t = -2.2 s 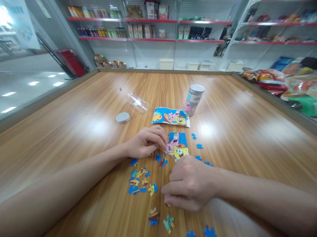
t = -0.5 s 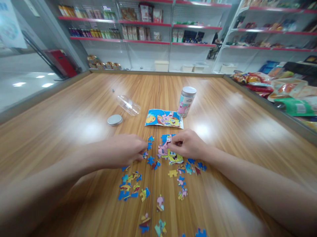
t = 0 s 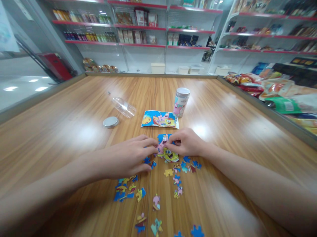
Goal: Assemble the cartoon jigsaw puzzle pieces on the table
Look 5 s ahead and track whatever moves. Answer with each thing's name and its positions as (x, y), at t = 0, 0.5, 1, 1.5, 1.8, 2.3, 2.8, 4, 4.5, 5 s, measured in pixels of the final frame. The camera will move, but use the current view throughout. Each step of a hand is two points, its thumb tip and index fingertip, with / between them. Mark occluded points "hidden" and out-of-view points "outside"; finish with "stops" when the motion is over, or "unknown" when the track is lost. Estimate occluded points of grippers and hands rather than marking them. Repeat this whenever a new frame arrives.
yellow puzzle piece: (127, 178) (127, 178) (127, 178) (129, 166) (129, 159) (134, 154) stops
left hand: (152, 167)/(158, 157) (159, 169)/(169, 167) (135, 168)/(133, 170) (116, 180)/(116, 176) (118, 166)/(118, 165) (122, 156)/(125, 151) (133, 152)/(131, 153) unknown

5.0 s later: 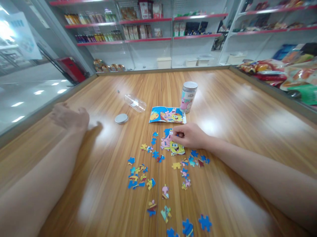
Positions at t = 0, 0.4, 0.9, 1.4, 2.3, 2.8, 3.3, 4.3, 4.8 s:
left hand: (92, 111)/(95, 106) (144, 121)/(147, 106) (151, 135)/(161, 122) (152, 143)/(161, 134) (149, 137)/(159, 128) (149, 138)/(159, 129) (155, 154)/(169, 142) (157, 159)/(172, 143) (157, 158)/(172, 142)
right hand: (173, 138)/(180, 140) (173, 138)/(179, 140) (173, 138)/(179, 140) (178, 128)/(178, 132) (197, 137)/(206, 138) (188, 132)/(184, 128) (190, 133)/(187, 130) (191, 134)/(187, 129) (192, 133)/(190, 131)

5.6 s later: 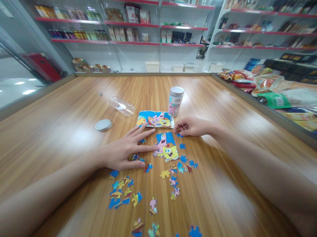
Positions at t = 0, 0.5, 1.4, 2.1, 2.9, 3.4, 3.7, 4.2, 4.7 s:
blue puzzle piece with striped edge: hidden outside outside outside outside outside outside outside (166, 210)
left hand: (143, 165)/(159, 148) (148, 176)/(164, 148) unknown
right hand: (180, 136)/(175, 135) (175, 153)/(174, 137) (191, 154)/(187, 135) (175, 153)/(196, 154) (204, 129)/(218, 128) (224, 107)/(224, 111) (215, 107)/(214, 104) (174, 179)/(191, 168) (166, 226)/(181, 196)

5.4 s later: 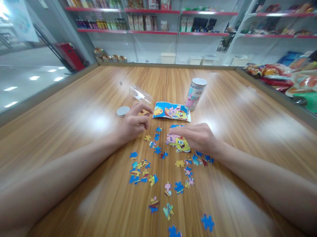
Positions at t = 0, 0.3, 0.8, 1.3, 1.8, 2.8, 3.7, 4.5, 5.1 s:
pink and yellow puzzle piece: (189, 182) (189, 182) (189, 182) (189, 182) (189, 182) (189, 182) (189, 182) (180, 178) (172, 130)
left hand: (150, 118)/(147, 129) (157, 127)/(147, 133) (156, 133)/(146, 137) (154, 127)/(155, 136) (153, 132)/(162, 139) (153, 133)/(154, 139) (152, 133)/(153, 139) (152, 133)/(154, 139) (169, 135)/(171, 130)
right hand: (184, 133)/(173, 132) (183, 132)/(175, 131) (180, 134)/(174, 132) (180, 132)/(193, 141) (181, 132)/(193, 141) (187, 126)/(200, 134) (213, 146)/(212, 150) (184, 173)/(179, 177) (174, 131)/(173, 130)

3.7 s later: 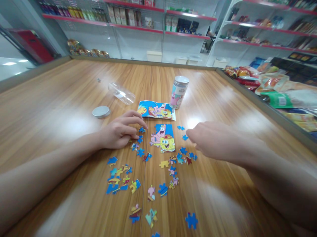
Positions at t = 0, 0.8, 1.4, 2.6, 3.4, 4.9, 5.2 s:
pink and yellow puzzle piece: (174, 183) (165, 180) (156, 130) (151, 136) (148, 138) (149, 143) (149, 143)
left hand: (136, 134)/(137, 140) (136, 134)/(137, 141) (153, 135)/(155, 130) (143, 138)/(148, 138) (145, 140)/(147, 136) (149, 147)/(148, 140) (148, 147)/(147, 142)
right hand: (197, 143)/(197, 147) (169, 174)/(163, 179) (158, 131)/(157, 129) (160, 137)/(156, 138) (160, 137)/(155, 138) (156, 142)/(155, 142) (157, 142)/(155, 142)

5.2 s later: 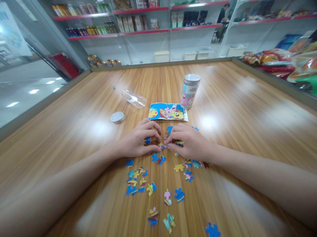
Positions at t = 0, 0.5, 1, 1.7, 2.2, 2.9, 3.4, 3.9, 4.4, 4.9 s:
left hand: (162, 150)/(160, 144) (161, 148)/(158, 142) (161, 147)/(161, 142) (156, 140)/(163, 138) (146, 134)/(152, 138) (141, 132)/(150, 137) (146, 134)/(150, 141) (148, 134)/(153, 140) stops
right hand: (169, 144)/(168, 145) (169, 144)/(167, 144) (169, 144)/(168, 145) (174, 137)/(170, 138) unknown

